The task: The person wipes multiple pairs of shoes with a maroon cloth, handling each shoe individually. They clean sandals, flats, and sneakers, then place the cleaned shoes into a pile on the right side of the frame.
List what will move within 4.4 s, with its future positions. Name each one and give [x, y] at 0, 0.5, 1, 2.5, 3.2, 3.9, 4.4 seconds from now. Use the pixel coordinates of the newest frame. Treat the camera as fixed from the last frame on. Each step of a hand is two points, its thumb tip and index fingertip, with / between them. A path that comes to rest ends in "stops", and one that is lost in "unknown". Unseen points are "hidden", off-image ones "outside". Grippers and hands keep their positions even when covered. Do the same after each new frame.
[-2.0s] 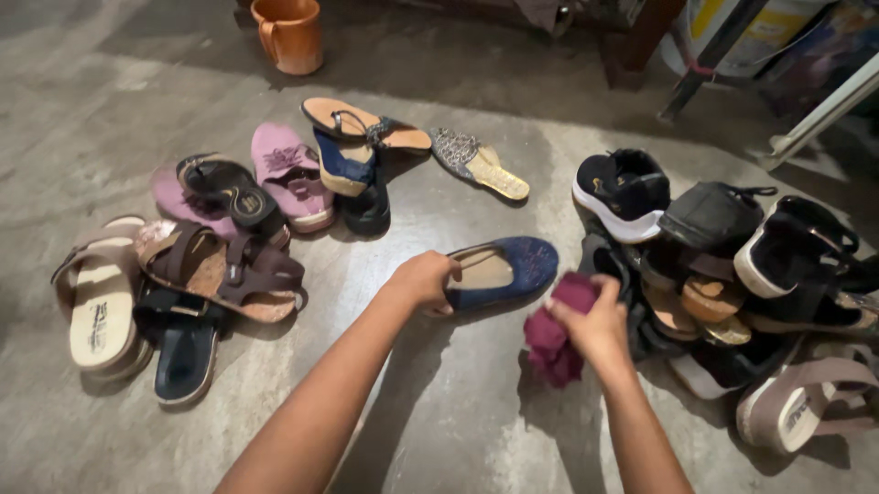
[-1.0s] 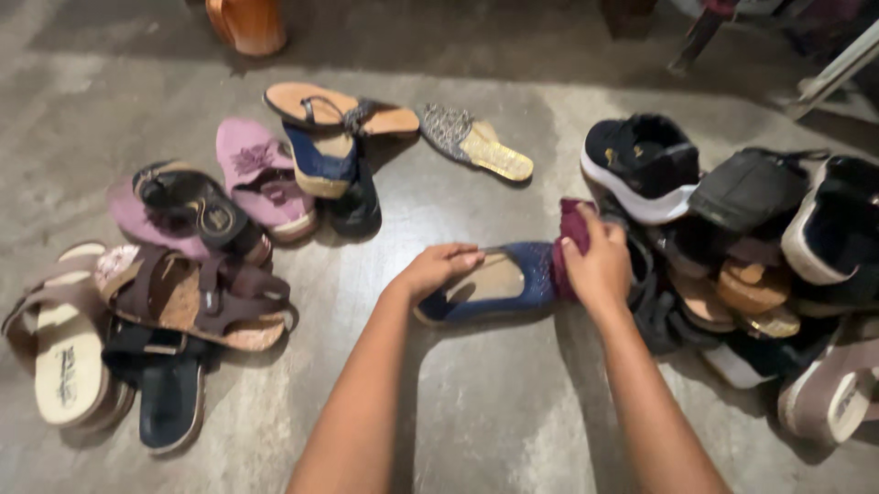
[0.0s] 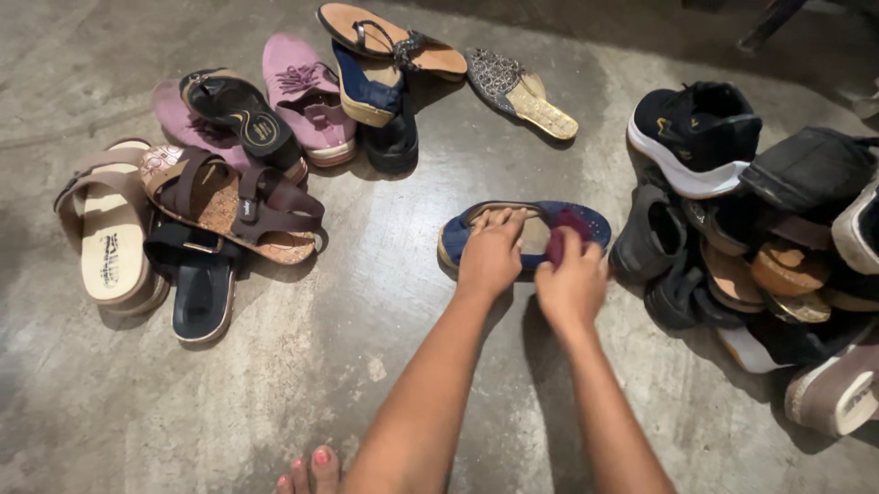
navy blue flat shoe: [529, 236] [526, 241] [498, 203] [477, 229] [433, 257] [457, 250] [467, 239]
maroon cloth: [566, 239] [632, 250] [538, 209] [483, 279] [498, 238] [485, 218] [584, 253]
left hand: [518, 241]/[523, 207] [471, 218]/[484, 206] [455, 198]/[442, 177] [450, 202]/[461, 180] [463, 231]/[468, 195] [455, 223]/[449, 190] [457, 221]/[443, 192]
right hand: [546, 264]/[562, 227] [654, 235]/[668, 207] [548, 240]/[549, 191] [494, 307]/[480, 284] [482, 279]/[483, 242] [489, 253]/[479, 213] [577, 274]/[588, 237]

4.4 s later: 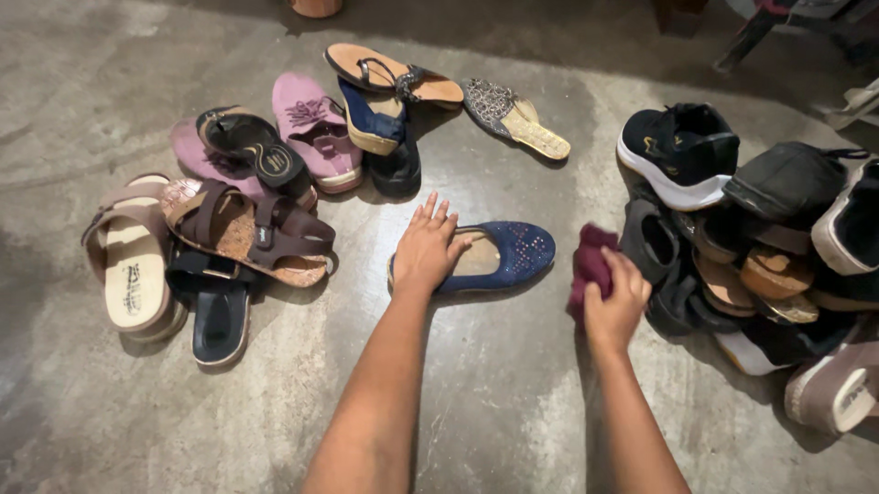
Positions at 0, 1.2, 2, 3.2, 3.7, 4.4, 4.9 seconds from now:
navy blue flat shoe: [479, 258] outside outside hidden hidden outside outside
tan sandal with black straps: [394, 77] [394, 77] [394, 77] [394, 77] [396, 64] [440, 87] [518, 217]
left hand: [469, 241]/[455, 214] outside outside [392, 10]/[398, 13] [400, 91]/[412, 82] [437, 84]/[442, 89] [507, 194]/[512, 201]
right hand: [587, 288]/[595, 252] outside outside [554, 101]/[528, 72] [540, 138]/[523, 123] [569, 189]/[571, 174] [580, 249]/[599, 228]

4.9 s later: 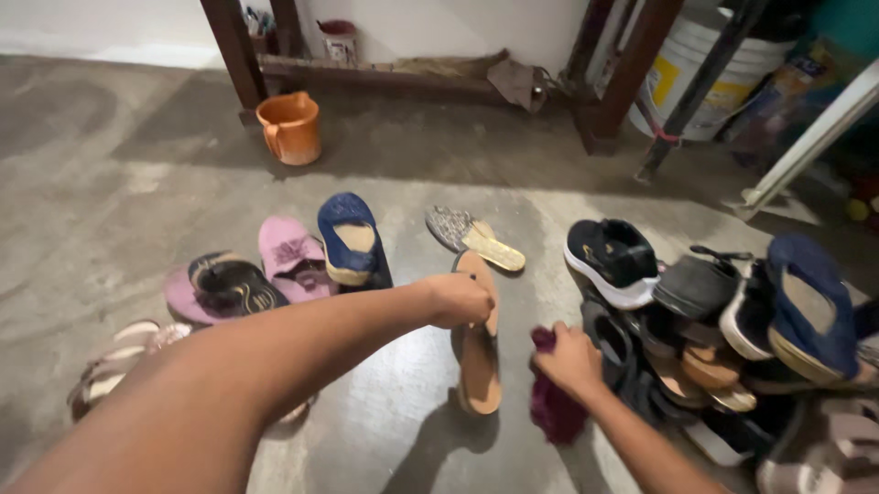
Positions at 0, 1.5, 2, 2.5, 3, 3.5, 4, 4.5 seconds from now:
maroon cloth: [555, 391] [528, 432] [508, 418] [513, 423] [532, 421] [551, 434] [553, 418] [510, 360]
tan sandal with black straps: [477, 333] [471, 345] [474, 379] [470, 365] stops
left hand: [463, 315]/[468, 321] [463, 343]/[460, 315] [504, 344]/[530, 326] [466, 344]/[465, 319] [470, 344]/[463, 326] stops
right hand: [538, 358]/[552, 336] [459, 410]/[458, 383] [506, 392]/[516, 368] [466, 402]/[463, 376] [475, 400]/[470, 373] [509, 379]/[516, 354] [494, 363]/[495, 346] [489, 360]/[488, 346]

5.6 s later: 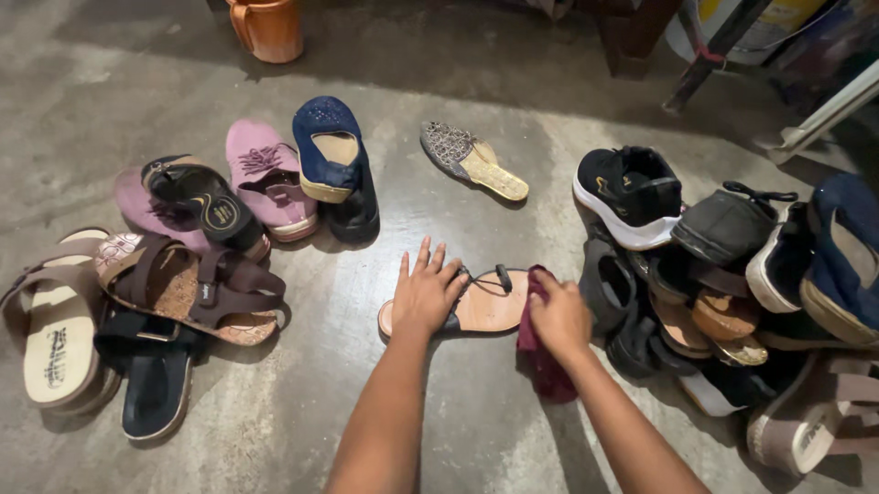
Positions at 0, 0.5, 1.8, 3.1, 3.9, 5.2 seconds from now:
maroon cloth: [541, 343] [484, 364] [481, 349] [570, 347] [569, 342] [570, 387]
tan sandal with black straps: [464, 305] [463, 296] [475, 292] [502, 266] [505, 270] [509, 289]
left hand: [466, 280]/[459, 265] [444, 274]/[421, 264] [465, 292]/[508, 243] [504, 270]/[495, 240] [495, 282]/[491, 256] [499, 275]/[505, 244]
right hand: [531, 297]/[537, 273] [482, 337]/[480, 310] [470, 356]/[467, 329] [503, 290]/[513, 270] [508, 291]/[504, 274] [521, 372]/[528, 338]

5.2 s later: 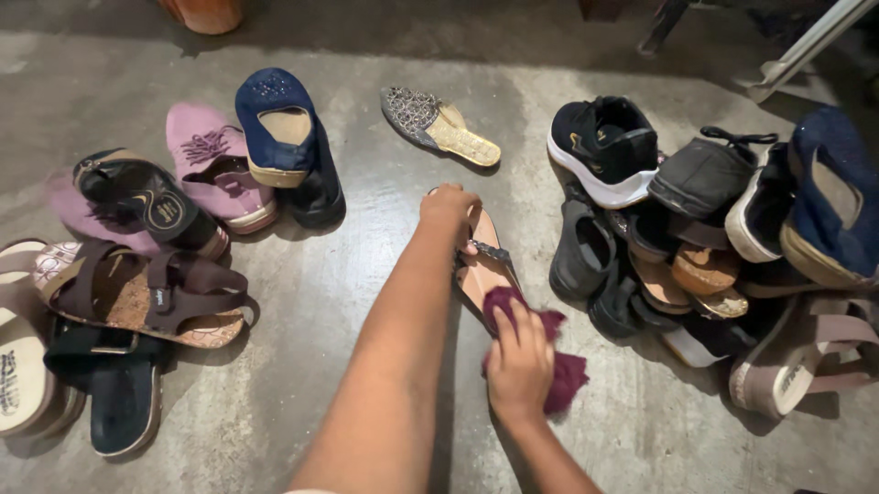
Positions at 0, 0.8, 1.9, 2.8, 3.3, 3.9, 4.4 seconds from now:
maroon cloth: [547, 354] [521, 307] [526, 329] [540, 362] stops
tan sandal with black straps: [481, 261] [461, 274] [470, 269] [516, 165] [835, 123] [794, 162] [794, 162]
left hand: [471, 247]/[475, 214] [447, 254]/[467, 227] [454, 272]/[452, 239] [487, 176]/[494, 153] [865, 171]/outside [602, 166]/[634, 135] [378, 171]/[386, 143]
right hand: [496, 344]/[501, 310] [535, 274]/[537, 249] [466, 305]/[476, 273] [511, 258]/[537, 215] [838, 181]/[852, 156] [667, 182]/[695, 149] [480, 189]/[488, 153]

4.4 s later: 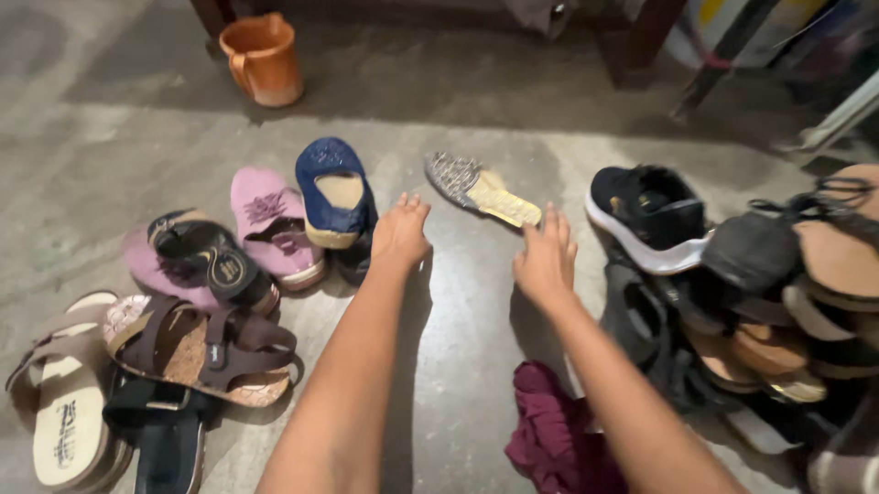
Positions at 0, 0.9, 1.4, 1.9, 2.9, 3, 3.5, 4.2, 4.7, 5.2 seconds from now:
maroon cloth: [556, 436] [556, 436] [507, 373] [535, 452] [484, 464] [507, 423] [528, 324] [666, 469] stops
glittery mule with gold insole: [482, 191] [464, 288] [492, 328] [494, 320] [487, 330] [485, 334] [472, 365] [496, 295] outside outside
left hand: [418, 236]/[427, 209] [452, 305]/[462, 274] [477, 319]/[488, 270] [482, 303]/[488, 267] [487, 286]/[474, 259] [486, 299]/[477, 258] [483, 318]/[485, 275] [472, 289]/[472, 243] outside [811, 294]/[868, 244]
right hand: [519, 256]/[528, 221] [487, 373]/[516, 337] [513, 332]/[531, 308] [466, 443]/[462, 418] [497, 456]/[471, 434] [524, 405]/[496, 377] [497, 351]/[499, 305] [553, 373]/[574, 339] outside outside

